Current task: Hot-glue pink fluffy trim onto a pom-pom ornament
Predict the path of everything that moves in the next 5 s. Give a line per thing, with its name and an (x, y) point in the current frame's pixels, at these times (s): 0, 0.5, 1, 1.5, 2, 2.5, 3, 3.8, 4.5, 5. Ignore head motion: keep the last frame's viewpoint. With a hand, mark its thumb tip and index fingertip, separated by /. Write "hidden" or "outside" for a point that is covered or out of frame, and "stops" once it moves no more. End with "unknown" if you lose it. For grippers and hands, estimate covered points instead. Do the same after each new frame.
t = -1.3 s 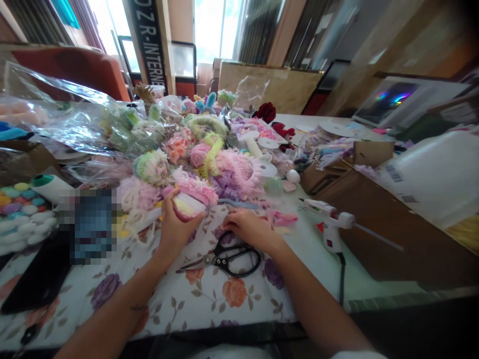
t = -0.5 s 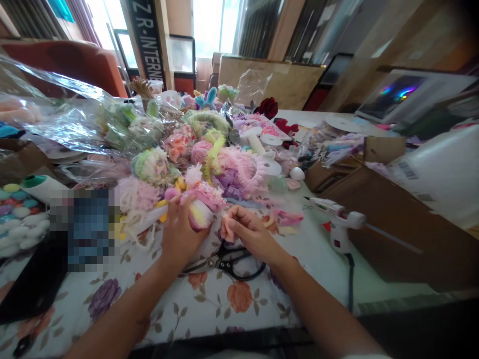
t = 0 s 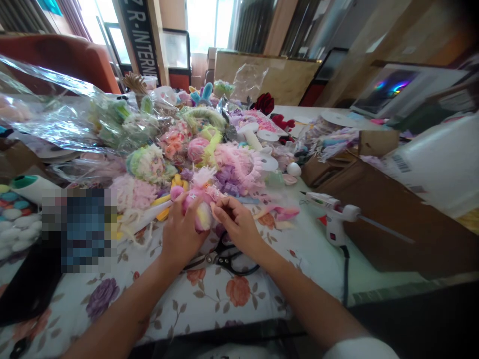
left hand: (204, 220)/(199, 198) (203, 222)/(204, 199) (202, 224)/(205, 200) (203, 224)/(205, 200) (207, 225)/(201, 198) (207, 224)/(201, 199) (205, 223)/(203, 200) (208, 225)/(209, 200) (208, 225)/(207, 200) (211, 228)/(208, 199)
right hand: (214, 207)/(216, 212) (213, 203)/(214, 209) (213, 203)/(211, 207) (213, 204)/(210, 207) (215, 207)/(204, 205) (216, 205)/(210, 207) (215, 206)/(210, 208) (216, 205)/(209, 204) (218, 210)/(213, 210) (219, 208)/(209, 209)

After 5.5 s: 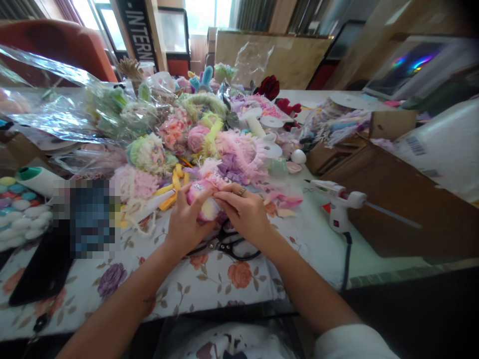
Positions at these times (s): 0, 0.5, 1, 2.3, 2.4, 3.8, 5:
left hand: (213, 215)/(211, 188) (212, 215)/(210, 189) (214, 215)/(209, 188) (216, 211)/(203, 186) (216, 211)/(203, 186) (207, 204)/(195, 180) (199, 194)/(201, 181)
right hand: (220, 197)/(209, 197) (222, 198)/(212, 199) (223, 199)/(213, 198) (228, 202)/(216, 199) (228, 202)/(216, 199) (226, 206)/(210, 197) (226, 202)/(216, 195)

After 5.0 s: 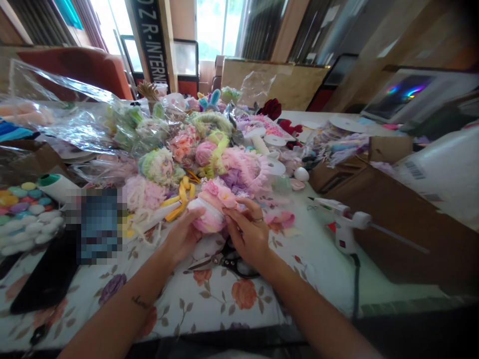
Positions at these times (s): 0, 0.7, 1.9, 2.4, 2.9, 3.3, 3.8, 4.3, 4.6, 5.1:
pink fluffy yarn ornament: (213, 207) (211, 207) (210, 207) (209, 207) (203, 200) (199, 194) (204, 199) (211, 206) (212, 205) (190, 195)
pink ribbon strip: (275, 217) (277, 222) (277, 223) (276, 224) (273, 229) (267, 225) (273, 226) (274, 225) (276, 225) (253, 220)
left hand: (205, 207)/(207, 194) (203, 206)/(206, 200) (198, 203)/(205, 196) (195, 201)/(205, 196) (192, 198)/(195, 191) (203, 207)/(183, 186) (211, 215)/(198, 192) (215, 226)/(212, 201) (216, 222)/(203, 193) (202, 207)/(172, 186)
right hand: (232, 216)/(222, 209) (230, 211)/(226, 215) (227, 212)/(224, 216) (228, 218)/(216, 215) (225, 221)/(213, 208) (218, 227)/(211, 206) (227, 217)/(221, 214) (223, 210)/(218, 209) (231, 209)/(228, 214) (268, 192)/(266, 196)

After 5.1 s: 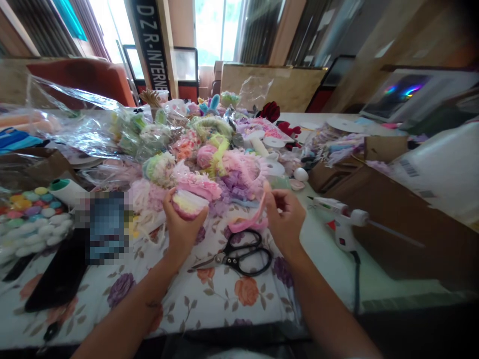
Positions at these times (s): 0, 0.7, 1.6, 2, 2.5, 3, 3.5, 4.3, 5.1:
pink fluffy yarn ornament: (192, 196) (197, 199) (201, 201) (203, 204) stops
white hot glue gun: (343, 218) (343, 218) (250, 230) stops
pink ribbon strip: (253, 219) (272, 221) stops
left hand: (203, 207)/(175, 189) (208, 211)/(181, 189) (208, 214)/(191, 193) (211, 215)/(197, 197) (211, 216)/(197, 198) (211, 216)/(199, 199) (211, 216)/(197, 196) (214, 217)/(197, 196) (215, 217)/(197, 196)
right hand: (267, 192)/(264, 196) (362, 241)/(371, 243) (234, 243)/(226, 249) (233, 241)/(233, 263) (233, 240)/(230, 253) (230, 242)/(232, 258) (233, 242)/(234, 260) stops

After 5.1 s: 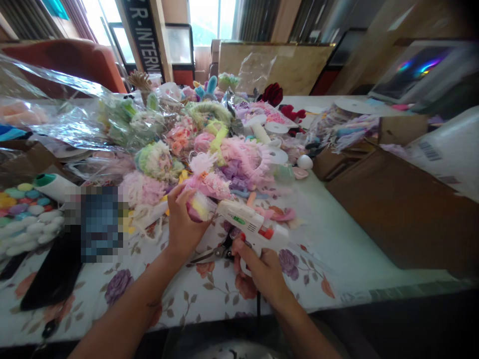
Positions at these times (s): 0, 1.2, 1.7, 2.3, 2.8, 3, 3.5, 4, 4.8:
left hand: (215, 210)/(194, 189) (213, 209)/(189, 187) (212, 209)/(190, 187) (212, 208)/(187, 186) (213, 208)/(185, 185) (213, 208)/(186, 186) (213, 209)/(186, 186) (215, 210)/(193, 188) (215, 210)/(190, 188)
right hand: (231, 237)/(235, 256) (232, 240)/(237, 252) (231, 240)/(236, 255) (231, 240)/(237, 253) (232, 240)/(236, 252) (231, 239)/(236, 253) (231, 239)/(236, 253) (231, 237)/(236, 251) (231, 237)/(232, 245)

